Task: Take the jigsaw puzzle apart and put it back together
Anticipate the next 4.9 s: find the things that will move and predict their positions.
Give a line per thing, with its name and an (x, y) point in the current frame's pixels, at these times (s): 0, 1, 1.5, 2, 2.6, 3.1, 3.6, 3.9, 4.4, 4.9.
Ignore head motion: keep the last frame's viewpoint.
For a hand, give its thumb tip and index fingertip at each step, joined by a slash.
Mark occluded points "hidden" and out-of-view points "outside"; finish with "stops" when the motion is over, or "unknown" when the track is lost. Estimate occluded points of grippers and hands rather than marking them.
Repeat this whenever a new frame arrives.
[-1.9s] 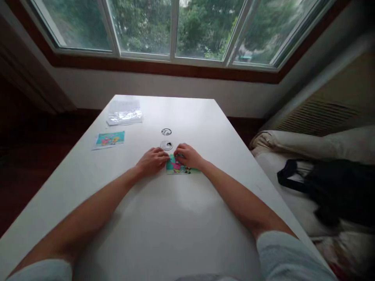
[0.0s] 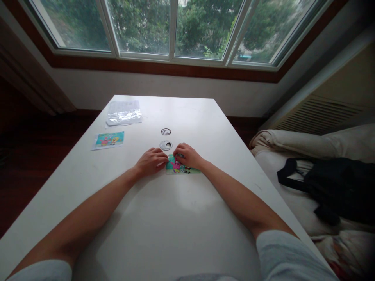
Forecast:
small teal corner puzzle piece: (169, 157) (168, 157) (169, 157) (169, 159) (166, 158) (153, 155) (153, 154) (154, 154) (158, 155) (162, 156)
left hand: (166, 163)/(169, 163) (165, 162)/(170, 163) (165, 163)/(168, 165) (164, 164)/(168, 165) (163, 159)/(167, 158) (151, 153)/(154, 153) (154, 157)/(156, 155) (155, 158)/(158, 156) (156, 159)/(158, 156) (161, 155)/(162, 154)

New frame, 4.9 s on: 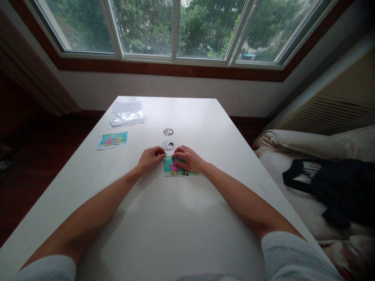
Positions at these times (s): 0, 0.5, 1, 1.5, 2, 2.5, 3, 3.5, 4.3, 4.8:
left hand: (164, 155)/(165, 154) (165, 156)/(166, 156) (165, 158)/(167, 158) (166, 160)/(170, 161) (166, 161)/(171, 160) (172, 167)/(174, 154) (174, 165)/(176, 153) (174, 164)/(176, 154) (178, 172)/(181, 156) (178, 169)/(179, 155)
right hand: (175, 163)/(172, 159) (175, 163)/(172, 160) (175, 163)/(172, 159) (175, 162)/(172, 159) (176, 161)/(173, 158) (178, 157)/(177, 153) (178, 155)/(177, 152) (177, 162)/(178, 152) (183, 164)/(183, 150) (184, 161)/(182, 150)

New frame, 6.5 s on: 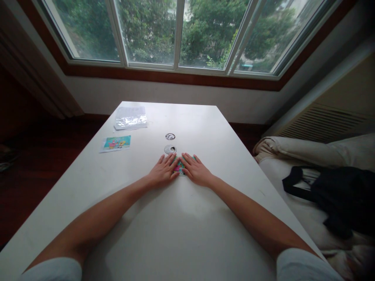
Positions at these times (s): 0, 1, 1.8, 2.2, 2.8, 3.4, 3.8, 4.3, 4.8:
left hand: (179, 173)/(180, 159) (179, 171)/(179, 157) (168, 176)/(176, 164) (166, 175)/(175, 166) (166, 174)/(175, 166) (167, 174)/(175, 166) (173, 170)/(177, 163) (173, 168)/(178, 160) (172, 166)/(174, 158)

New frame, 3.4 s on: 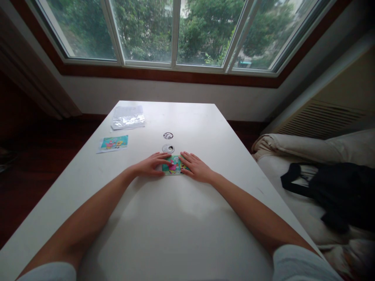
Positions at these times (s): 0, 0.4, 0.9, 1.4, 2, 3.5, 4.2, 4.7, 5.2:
left hand: (165, 174)/(173, 165) (171, 170)/(175, 162) (171, 168)/(176, 160) (170, 165)/(172, 157) (170, 166)/(172, 158) (172, 168)/(172, 157) (172, 168)/(173, 157) (170, 167)/(173, 158) (163, 164)/(172, 158)

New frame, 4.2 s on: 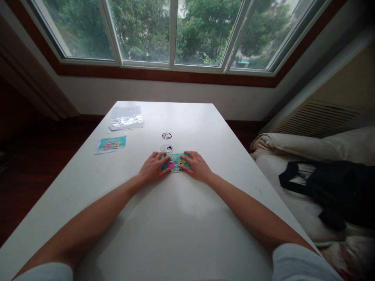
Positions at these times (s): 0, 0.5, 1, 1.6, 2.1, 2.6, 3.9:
left hand: (170, 169)/(171, 158) (168, 168)/(171, 158) (161, 164)/(171, 158) (161, 164)/(171, 158) (161, 165)/(171, 158) (161, 164)/(170, 158) (161, 171)/(170, 163)
right hand: (181, 167)/(180, 157) (183, 166)/(180, 157) (191, 162)/(184, 161) (193, 162)/(186, 162) (193, 163)/(185, 161) (194, 162)/(185, 161) (194, 168)/(188, 163)

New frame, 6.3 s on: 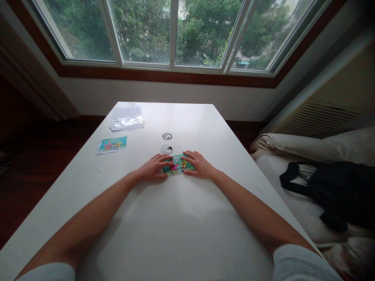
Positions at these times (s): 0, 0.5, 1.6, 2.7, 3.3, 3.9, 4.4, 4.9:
left hand: (166, 177)/(176, 166) (170, 175)/(176, 164) (170, 174)/(174, 162) (171, 171)/(175, 162) (170, 168)/(175, 162) stops

